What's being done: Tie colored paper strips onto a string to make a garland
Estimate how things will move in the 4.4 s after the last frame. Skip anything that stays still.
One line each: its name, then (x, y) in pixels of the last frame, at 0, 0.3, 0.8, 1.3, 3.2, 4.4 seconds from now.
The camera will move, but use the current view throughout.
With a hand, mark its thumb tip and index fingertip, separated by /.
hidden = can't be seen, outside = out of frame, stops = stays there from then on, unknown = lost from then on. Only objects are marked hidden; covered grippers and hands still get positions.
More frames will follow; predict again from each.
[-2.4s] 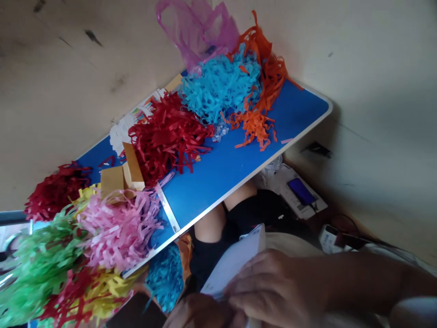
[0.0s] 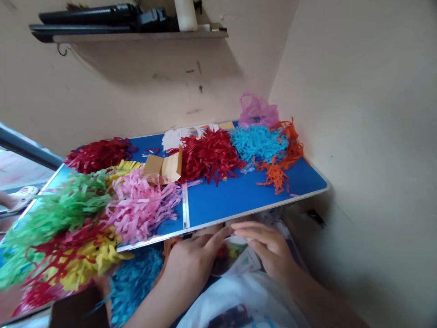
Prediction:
clear plastic packet with garland picture card: (234, 253) (234, 252) (232, 253) (231, 266) (227, 277) (249, 267)
left hand: (209, 246)/(229, 229) (216, 247)/(227, 233) (226, 249)/(230, 243) (217, 260)/(219, 254) (234, 264)/(227, 233) (238, 263)/(245, 241)
right hand: (248, 239)/(234, 236) (241, 239)/(230, 230) (245, 244)/(234, 242) (241, 249)/(236, 252) (240, 256)/(240, 230) (249, 263)/(237, 240)

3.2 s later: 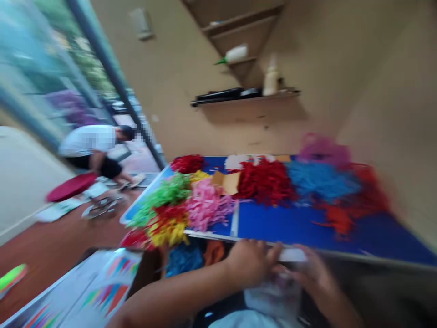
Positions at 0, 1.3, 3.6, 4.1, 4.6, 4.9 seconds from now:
clear plastic packet with garland picture card: (277, 284) (303, 281) (314, 274) (316, 275) (304, 271) (296, 266)
left hand: (285, 275)/(281, 246) (291, 271)/(300, 257) unknown
right hand: (293, 271)/(294, 251) (303, 276)/(291, 254) (317, 284)/(319, 270) (319, 283)/(319, 268) (317, 277)/(314, 267) (307, 263)/(308, 256)

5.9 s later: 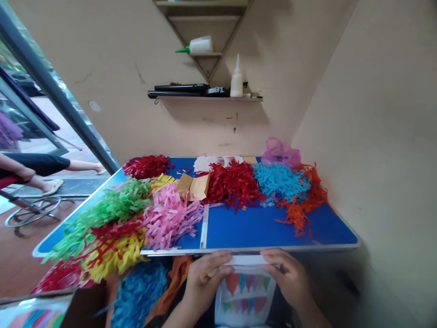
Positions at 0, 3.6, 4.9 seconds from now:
clear plastic packet with garland picture card: (244, 290) (219, 299) (217, 303)
folded brown cardboard: (193, 187) (233, 248) (234, 221)
left hand: (230, 269)/(232, 259) (189, 296)/(195, 265) (214, 265)/(218, 250)
right hand: (264, 264)/(264, 263) (235, 224)/(232, 224) (223, 269)/(221, 242)

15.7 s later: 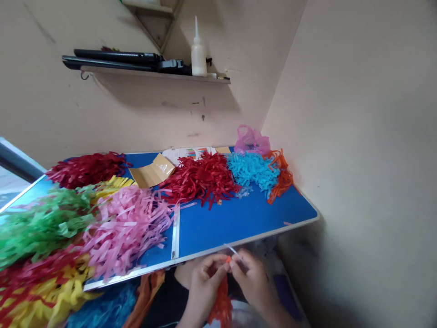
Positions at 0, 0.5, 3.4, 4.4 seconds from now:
white ribbon string: (235, 252) (241, 243) (257, 225) (270, 233)
left hand: (228, 263)/(228, 259) (226, 262)/(226, 260) (258, 169)/(255, 172) (269, 189)/(270, 187)
right hand: (232, 260)/(231, 269) (241, 251)/(235, 261) (268, 221)/(261, 228) (263, 199)/(259, 200)

